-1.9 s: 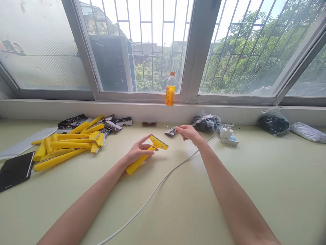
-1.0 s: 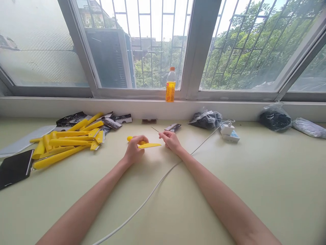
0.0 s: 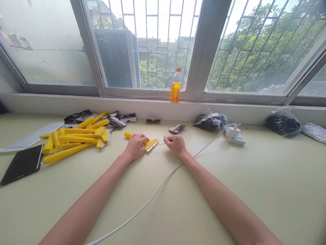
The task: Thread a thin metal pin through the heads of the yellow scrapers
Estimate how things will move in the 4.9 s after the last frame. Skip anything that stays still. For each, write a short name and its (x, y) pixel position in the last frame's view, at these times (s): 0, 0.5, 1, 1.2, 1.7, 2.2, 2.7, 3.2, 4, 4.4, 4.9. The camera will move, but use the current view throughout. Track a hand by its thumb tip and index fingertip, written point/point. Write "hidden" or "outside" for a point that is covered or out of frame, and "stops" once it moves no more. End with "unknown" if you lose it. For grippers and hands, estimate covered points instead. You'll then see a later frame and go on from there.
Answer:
right hand: (165, 136)/(171, 147) (162, 138)/(167, 149) (165, 137)/(168, 147) (168, 136)/(170, 145) (172, 136)/(172, 144) (170, 137)/(169, 145) (171, 138)/(169, 145) stops

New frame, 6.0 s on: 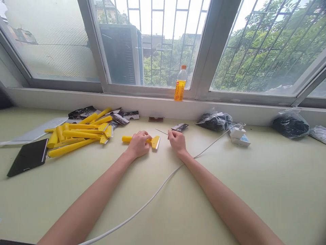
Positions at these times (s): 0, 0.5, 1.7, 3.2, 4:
thin metal pin screwdriver: (166, 134) (170, 130) (167, 138) (164, 135) (155, 136)
left hand: (147, 143)/(152, 141) (151, 139)/(148, 139) (156, 144)/(155, 144) stops
right hand: (169, 131)/(169, 140) (178, 125)/(175, 129) (173, 128)/(169, 136) (164, 123)/(162, 131) (153, 127)/(151, 133)

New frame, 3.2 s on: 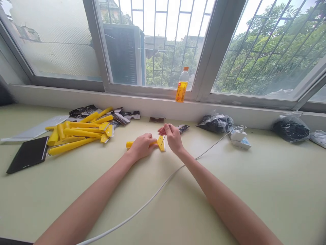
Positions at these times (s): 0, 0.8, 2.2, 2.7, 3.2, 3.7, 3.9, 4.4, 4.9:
thin metal pin screwdriver: (165, 135) (157, 137) (163, 135) (164, 136) (164, 137) (162, 136) (160, 137) (159, 134) (162, 134)
right hand: (165, 123)/(164, 132) (155, 127)/(152, 133) (158, 126)/(165, 131) (165, 125)/(168, 135) (163, 127)/(159, 129) (157, 132)/(155, 133) (156, 132)/(156, 136) (157, 129)/(158, 136) (159, 127)/(160, 132)

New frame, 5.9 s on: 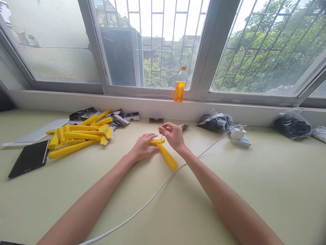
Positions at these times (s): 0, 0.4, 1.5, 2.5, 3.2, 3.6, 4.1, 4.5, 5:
yellow scraper: (165, 153) (165, 148) (166, 140) (164, 140) (162, 139) (154, 135) (147, 135) (151, 132) (150, 139)
left hand: (159, 148)/(158, 137) (158, 146)/(153, 141) (163, 154)/(167, 151) (163, 153)/(168, 153) (158, 146)/(157, 139) (157, 145)/(154, 141) (146, 142)/(150, 141) (145, 143)/(152, 132) (147, 143)/(153, 137)

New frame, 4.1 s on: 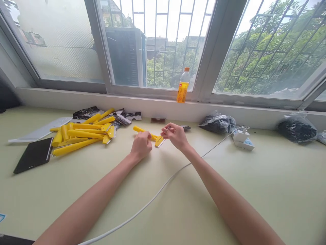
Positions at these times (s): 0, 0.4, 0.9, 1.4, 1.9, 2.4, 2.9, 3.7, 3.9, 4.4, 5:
yellow scraper: (149, 135) (153, 132) (151, 140) (147, 143) (149, 145) (150, 150) (148, 150) stops
thin metal pin screwdriver: (164, 134) (163, 136) (165, 137) (165, 135) (169, 131) (175, 142) (167, 143) (166, 143) (164, 144) (161, 145) (161, 145)
left hand: (148, 142)/(152, 141) (147, 143)/(154, 132) (149, 143)/(155, 137) (153, 143)/(152, 141) (156, 146)/(156, 145) (153, 145)/(153, 149) (152, 146)/(152, 150) (152, 146)/(152, 149) (152, 146)/(152, 149) (152, 147)/(152, 149) (155, 144)/(151, 149)
right hand: (162, 129)/(164, 132) (162, 133)/(164, 136) (161, 134)/(166, 136) (165, 131)/(166, 136) (169, 127)/(170, 127) (182, 127)/(179, 137) (171, 129)/(171, 138) (169, 130)/(172, 138) (163, 130)/(167, 138) (160, 139)/(169, 146) (161, 136)/(166, 145)

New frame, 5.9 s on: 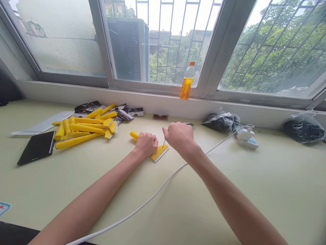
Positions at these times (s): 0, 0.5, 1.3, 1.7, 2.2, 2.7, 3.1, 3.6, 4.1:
yellow scraper: (150, 146) (147, 147) (170, 156) (165, 133) stops
thin metal pin screwdriver: (165, 140) (164, 138) (164, 136) (164, 135) (169, 127) (178, 132) (172, 134) stops
left hand: (156, 139)/(153, 146) (154, 141)/(151, 146) (171, 156)/(167, 159) (174, 154)/(174, 157) (153, 136)/(153, 131) (163, 145)/(164, 144) (161, 143)/(160, 147) stops
right hand: (163, 128)/(170, 138) (163, 127)/(169, 136) (165, 127)/(170, 136) (164, 131)/(171, 140) (173, 125)/(176, 133) (182, 130)/(182, 132) (177, 133)/(177, 136) stops

